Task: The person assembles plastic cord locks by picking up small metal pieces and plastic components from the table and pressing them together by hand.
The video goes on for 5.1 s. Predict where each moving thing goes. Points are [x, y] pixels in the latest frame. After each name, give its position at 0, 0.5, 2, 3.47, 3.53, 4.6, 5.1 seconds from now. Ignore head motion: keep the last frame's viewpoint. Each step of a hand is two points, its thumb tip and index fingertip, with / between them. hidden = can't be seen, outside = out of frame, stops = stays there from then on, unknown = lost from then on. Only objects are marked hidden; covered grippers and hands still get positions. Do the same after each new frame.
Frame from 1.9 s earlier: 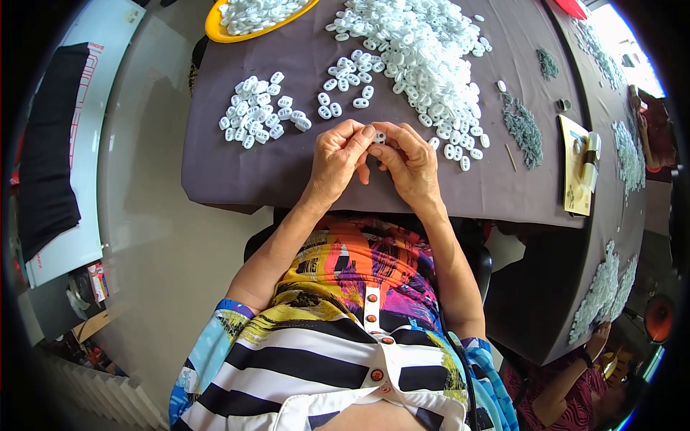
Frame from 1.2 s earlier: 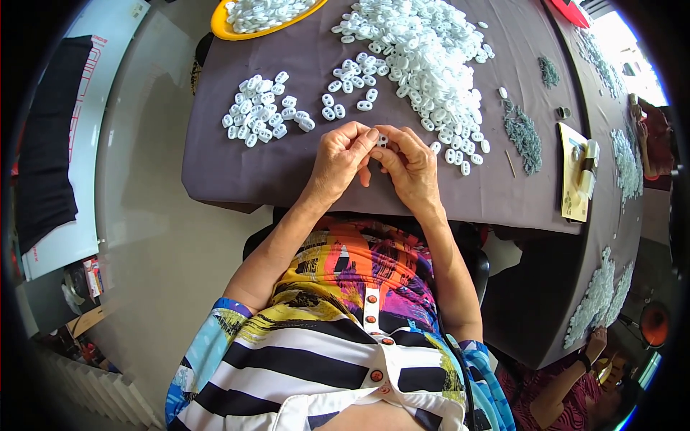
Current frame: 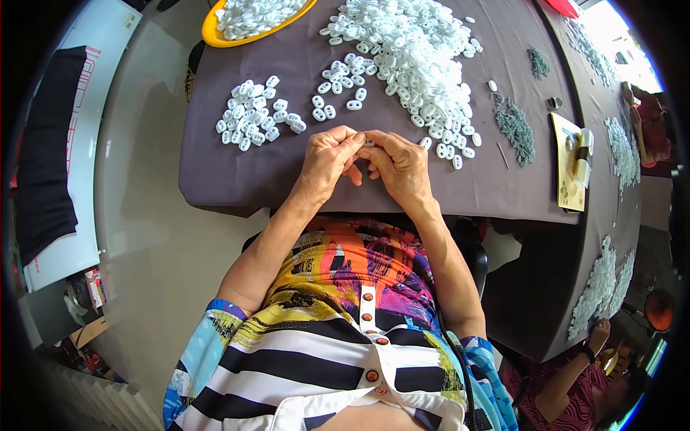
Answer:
white oval cord lock: [369, 142] [363, 142] hidden [293, 139] stops
left hand: [362, 132]/[368, 146] [361, 132]/[367, 144] [330, 121]/[331, 123] [397, 140]/[394, 140] [397, 140]/[395, 139] unknown
right hand: [368, 148]/[364, 136] [369, 146]/[365, 132] [512, 129]/[512, 126] [500, 134]/[501, 126] [499, 134]/[500, 126] [496, 130]/[496, 127] [496, 134]/[494, 130]

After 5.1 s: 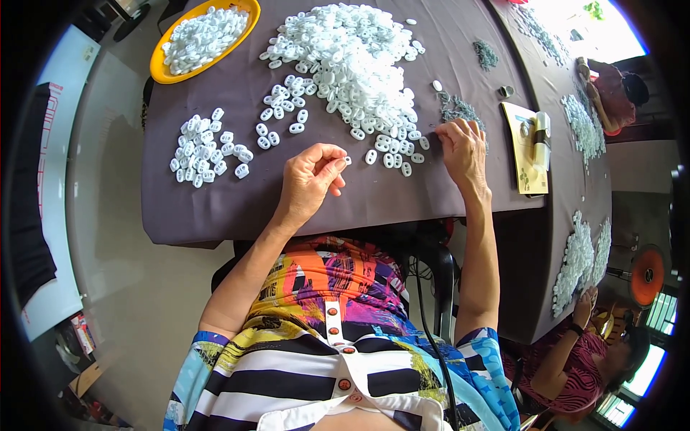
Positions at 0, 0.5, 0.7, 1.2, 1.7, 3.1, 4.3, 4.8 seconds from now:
small white plastic plunger: [347, 161] [347, 162] [346, 160] [348, 161] [344, 158] [336, 150] stops
left hand: [345, 162]/[345, 158] [344, 162]/[345, 158] [344, 162]/[345, 158] [344, 161]/[345, 159] [340, 158]/[342, 155] [334, 152]/[340, 152] stops
right hand: [444, 134]/[441, 130] [442, 142]/[443, 139] [445, 137]/[444, 134] [442, 137]/[442, 135] [443, 134]/[444, 130] [351, 149]/[350, 145] [341, 157]/[346, 156] [342, 160]/[343, 151]

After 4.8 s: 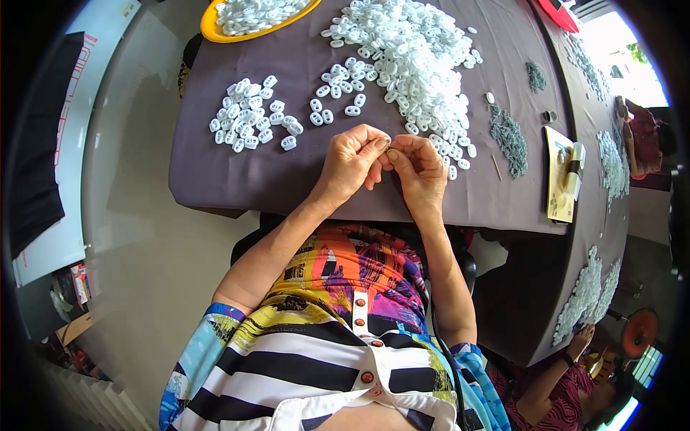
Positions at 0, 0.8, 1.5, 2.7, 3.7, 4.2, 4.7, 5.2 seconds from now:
small white plastic plunger: [388, 140] [350, 130] [355, 130] [368, 130] [373, 134] stops
small metal spring: [391, 143] [358, 131] [362, 130] [375, 131] [379, 135] [380, 136] hidden hidden
white oval cord lock housing: [360, 99] [360, 99] [371, 116] [390, 133] [390, 133] [389, 134] [381, 137] [380, 129]
left hand: [386, 140]/[390, 146] [347, 128]/[352, 131] [354, 129]/[357, 132] [366, 128]/[369, 133] [371, 133]/[373, 138] [372, 135]/[374, 138] [373, 135]/[376, 139] [374, 128]/[376, 135]
right hand: [393, 150]/[396, 142] [383, 115]/[376, 106] [376, 118]/[377, 109] [391, 138]/[388, 128] [389, 136]/[386, 120] [393, 136]/[389, 123] [385, 139]/[382, 129] [381, 138]/[379, 122]

